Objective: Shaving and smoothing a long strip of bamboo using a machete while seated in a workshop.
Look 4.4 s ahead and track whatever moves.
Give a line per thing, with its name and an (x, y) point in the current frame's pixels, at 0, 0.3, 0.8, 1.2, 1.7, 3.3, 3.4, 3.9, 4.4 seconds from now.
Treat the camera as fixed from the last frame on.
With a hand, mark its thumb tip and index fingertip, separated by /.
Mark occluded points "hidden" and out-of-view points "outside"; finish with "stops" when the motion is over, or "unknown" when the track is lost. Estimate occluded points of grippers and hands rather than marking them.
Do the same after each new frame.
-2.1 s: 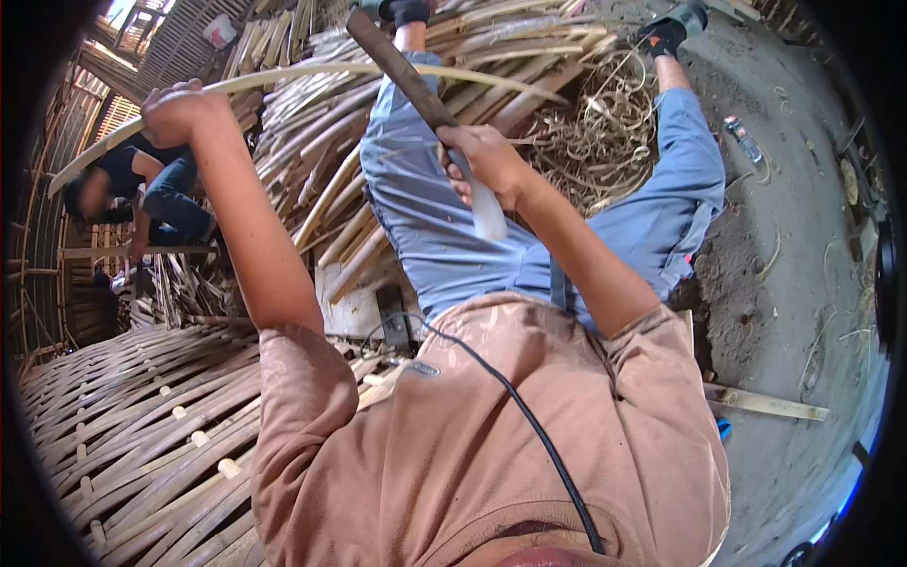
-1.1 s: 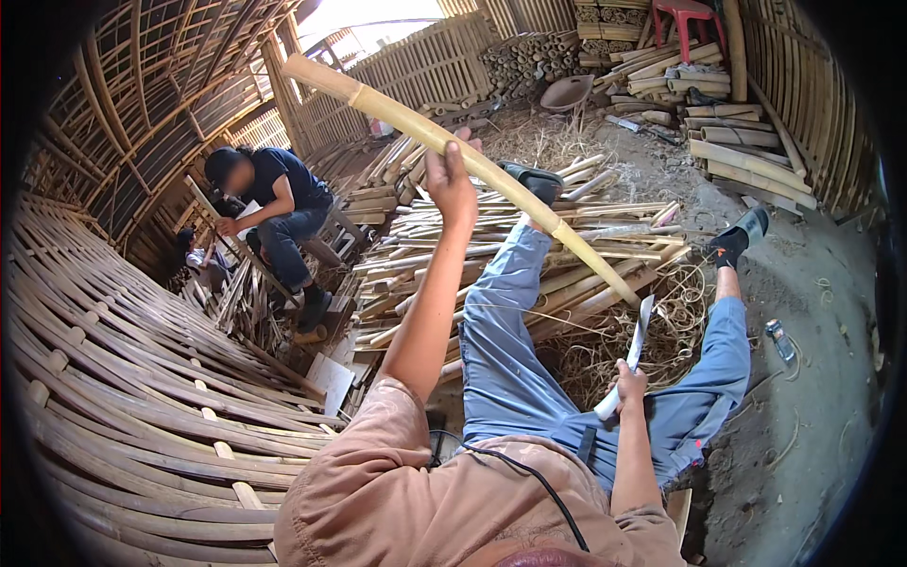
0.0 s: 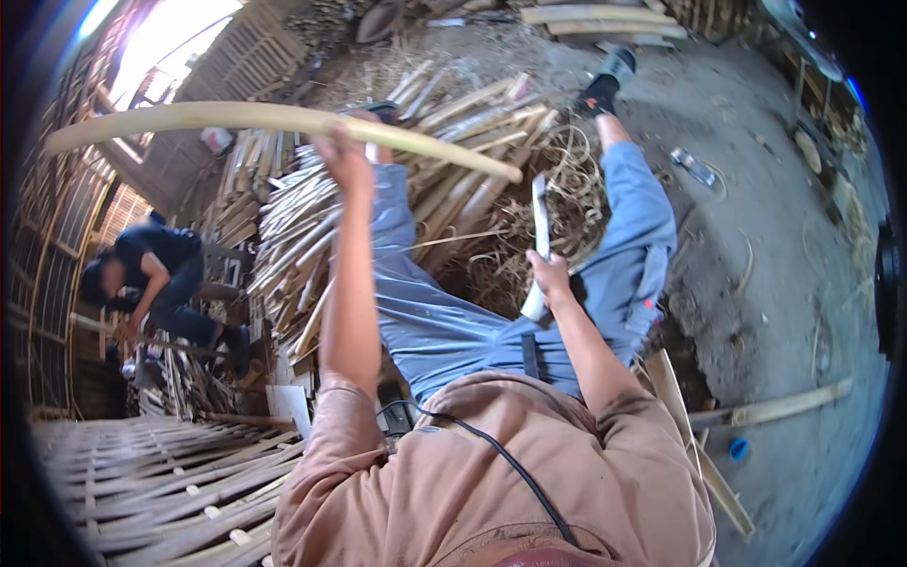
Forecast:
machete with a pale handle: (543, 238) (552, 230) (564, 234) (554, 230) (547, 233) (511, 228) (509, 225) (489, 234) (511, 227)
long yellowish bamboo strip: (305, 120) (292, 146) (441, 234) (400, 249) (385, 249) (326, 217) (322, 219) (315, 267) (326, 274)
left hand: (338, 126)/(321, 113) (183, 58)/(186, 56) (408, 279)/(412, 257) (383, 263)/(368, 244) (286, 282)/(296, 275) (159, 218)/(178, 234) (161, 224)/(181, 242) (186, 295)/(205, 312) (207, 312)/(221, 323)
right hand: (530, 252)/(533, 262) (539, 247)/(540, 256) (549, 251)/(551, 258) (544, 253)/(548, 263) (541, 253)/(543, 264) (505, 255)/(513, 264) (506, 253)/(515, 262) (494, 251)/(497, 270) (505, 246)/(508, 265)

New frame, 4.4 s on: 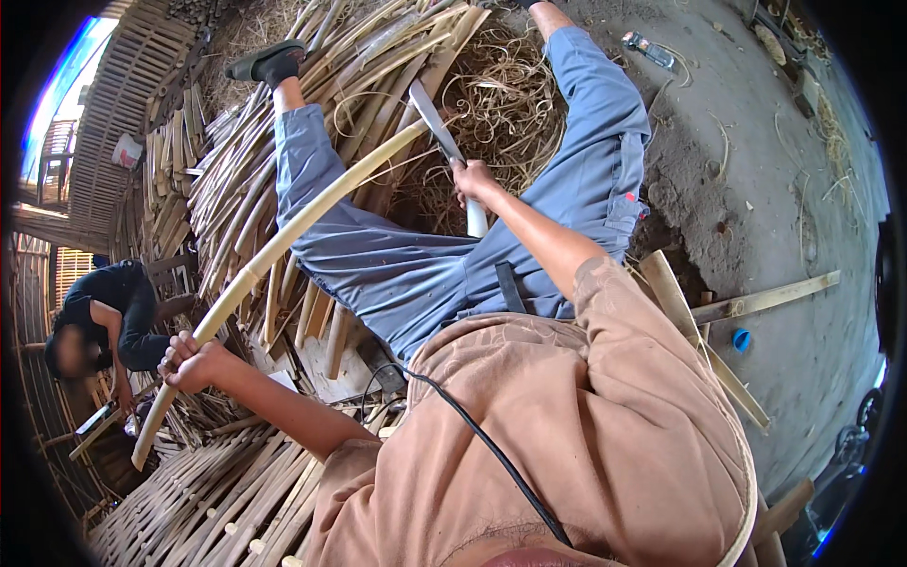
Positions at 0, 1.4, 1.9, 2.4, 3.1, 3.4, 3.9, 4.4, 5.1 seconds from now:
machete with a pale handle: (446, 142) (444, 140) (442, 140) (441, 146) (354, 181) (337, 166) (401, 117) (450, 126) (357, 104)
long yellowish bamboo strip: (258, 266) (250, 257) (247, 257) (248, 260) (220, 235) (204, 197) (203, 125) (214, 103) (114, 123)
left hand: (160, 368)/(177, 373) (153, 389)/(157, 384) (154, 383)/(158, 379) (156, 375)/(160, 370) (108, 396)/(117, 344) (63, 344)/(75, 303) unknown
right hand: (445, 164)/(453, 184) (453, 159)/(462, 179) (450, 168)/(456, 186) (445, 171)/(454, 189) (375, 203)/(390, 207) (394, 207)/(399, 207) (428, 171)/(437, 177) (455, 164)/(460, 166) (373, 155)/(389, 163)

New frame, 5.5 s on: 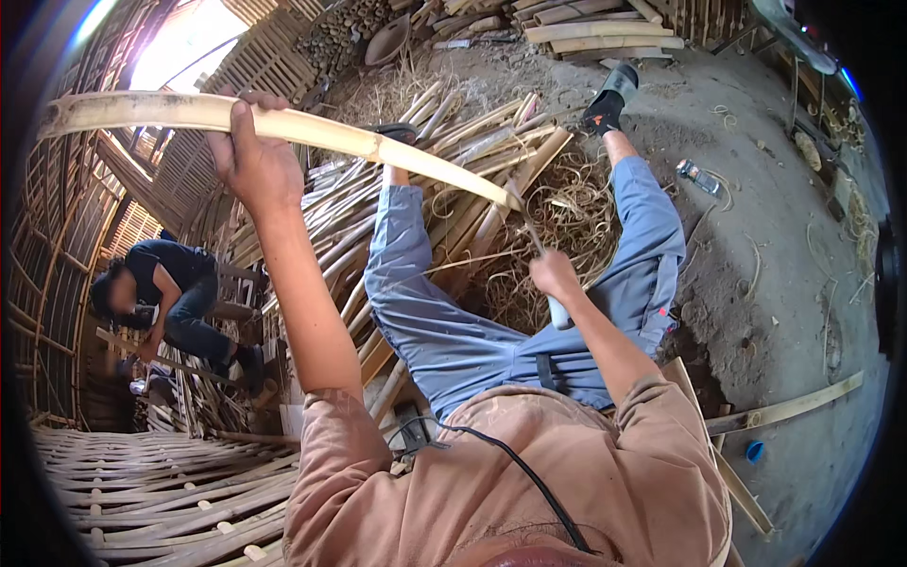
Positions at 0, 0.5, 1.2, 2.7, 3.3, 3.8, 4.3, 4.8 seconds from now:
machete with a pale handle: (533, 234) (559, 247) (583, 221) (595, 238) (585, 243) (587, 250) (639, 222) (789, 273)
long yellowish bamboo strip: (298, 128) (292, 147) (243, 117) hidden hidden hidden hidden hidden
left hand: (240, 110)/(235, 92) (208, 153)/(210, 152) (183, 161)/(190, 167) (318, 198)/(321, 191) (429, 285)/(446, 290) (437, 316)/(454, 322) (461, 316)/(477, 324) unknown
right hand: (536, 264)/(541, 267) (558, 265)/(561, 274) (570, 245)/(570, 253) (580, 257)/(580, 267) (572, 269)/(571, 279) (580, 279)/(582, 289) (627, 263)/(623, 265) (786, 291)/(782, 293)

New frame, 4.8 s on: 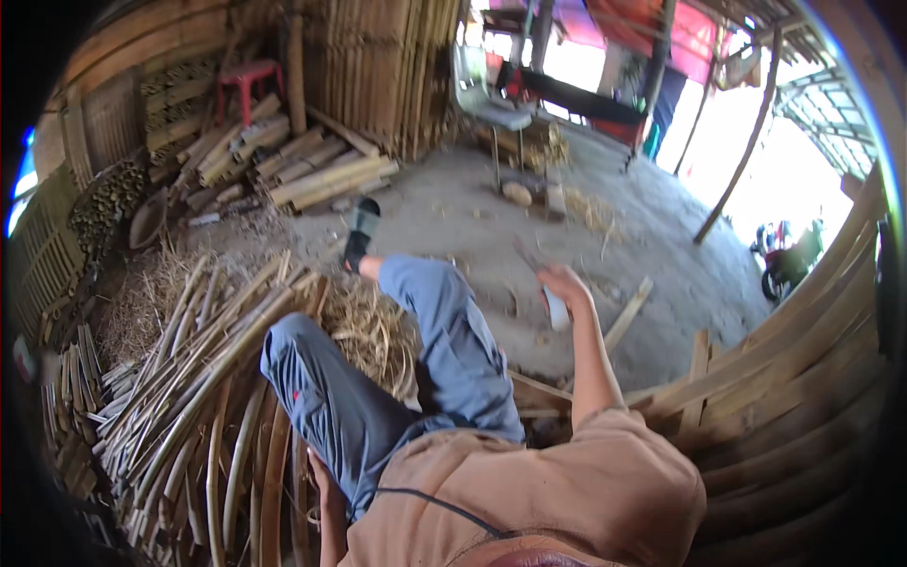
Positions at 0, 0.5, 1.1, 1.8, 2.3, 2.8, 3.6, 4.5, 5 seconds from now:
machete with a pale handle: (539, 269) (545, 310) (549, 350) (595, 371) (610, 335) (533, 199) (308, 203) (386, 204) (378, 293)
wide pale bamboo strip: (624, 319) (624, 319) (624, 319) (607, 348) (630, 310) (551, 187) (289, 150) (260, 280) (272, 256)
right hand: (543, 280)/(542, 284) (521, 312)/(515, 314) (543, 342)/(547, 345) (579, 374)/(601, 384) (593, 343)/(604, 351) (517, 206)/(532, 205) (350, 249)/(347, 226) (371, 183)/(372, 192) (378, 309)/(380, 320)

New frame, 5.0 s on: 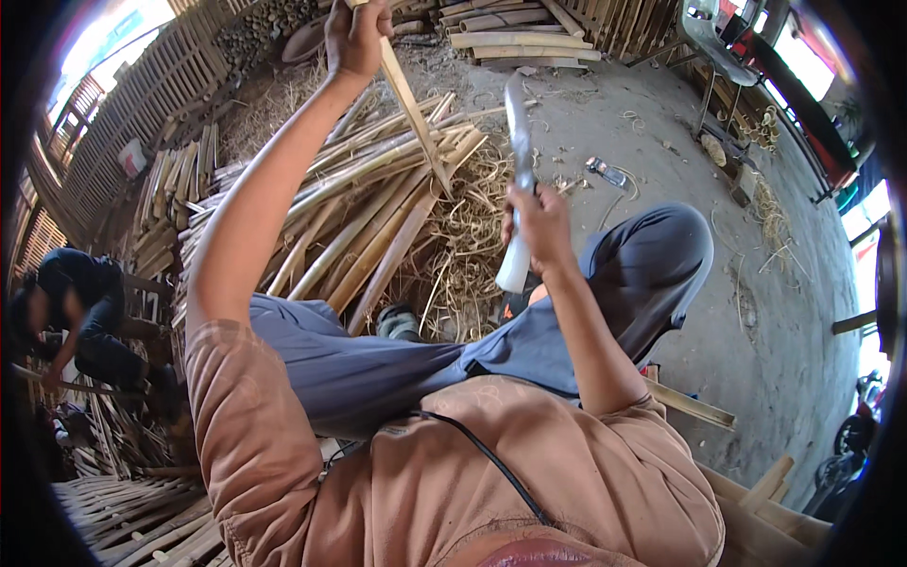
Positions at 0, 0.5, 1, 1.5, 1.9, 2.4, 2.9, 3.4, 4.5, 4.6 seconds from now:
machete with a pale handle: (523, 167) (435, 214) (384, 202) (347, 165) (350, 200) (391, 214) (420, 219) (423, 206) stops
wide pale bamboo strip: (397, 78) (263, 88) (229, 117) (237, 110) (241, 114) (255, 107) (261, 107) (237, 104) (234, 108) (221, 111)
left hand: outside (188, 38)/(209, 18) (161, 88)/(154, 48) (170, 81)/(161, 69) (164, 87)/(157, 60) (166, 80)/(163, 39) (165, 90)/(161, 59) (182, 72)/(180, 30) (133, 86)/(149, 53) (91, 86)/(119, 52)
right hand: (515, 184)/(513, 197) (449, 249)/(454, 242) (394, 224)/(398, 221) (381, 235)/(384, 241) (359, 222)/(366, 233) (399, 229)/(406, 239) (408, 238)/(408, 234) (419, 234)/(419, 228) (428, 242)/(437, 241) (424, 243)/(434, 246)

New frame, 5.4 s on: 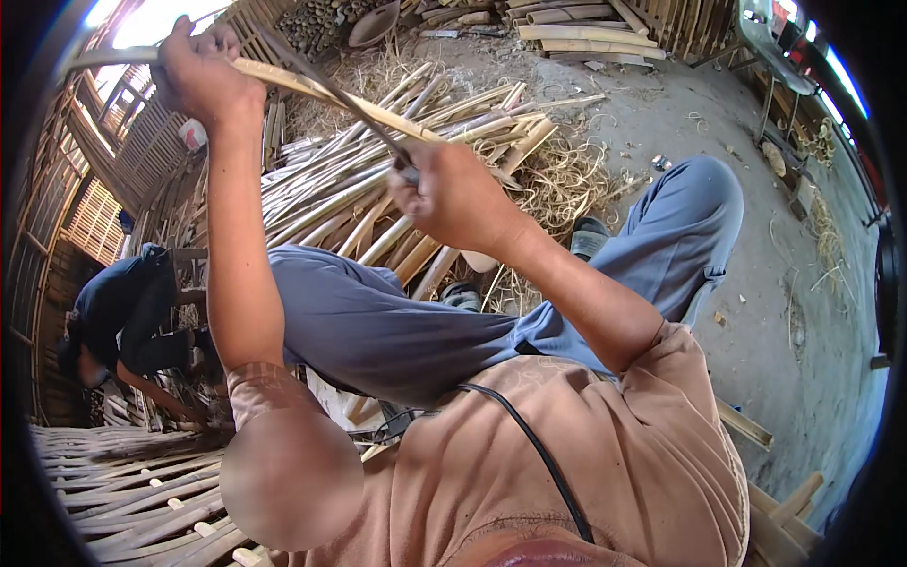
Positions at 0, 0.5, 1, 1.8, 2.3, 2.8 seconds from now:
machete with a pale handle: (361, 116) (343, 117) (421, 174) (418, 159) (484, 195) (489, 206)
wide pale bamboo strip: (291, 81) (302, 87) (317, 87) (325, 90) (338, 91) (337, 98)
left hand: (189, 25)/(189, 35) (183, 27)/(182, 39) (187, 24)/(186, 36) (177, 34)/(181, 35) (184, 32)/(180, 45) (179, 30)/(200, 21)
right hand: (405, 179)/(423, 185) (396, 180)/(407, 184) (440, 210)/(446, 217) (456, 224)/(467, 231) (488, 234)/(494, 238) (494, 251)/(504, 248)

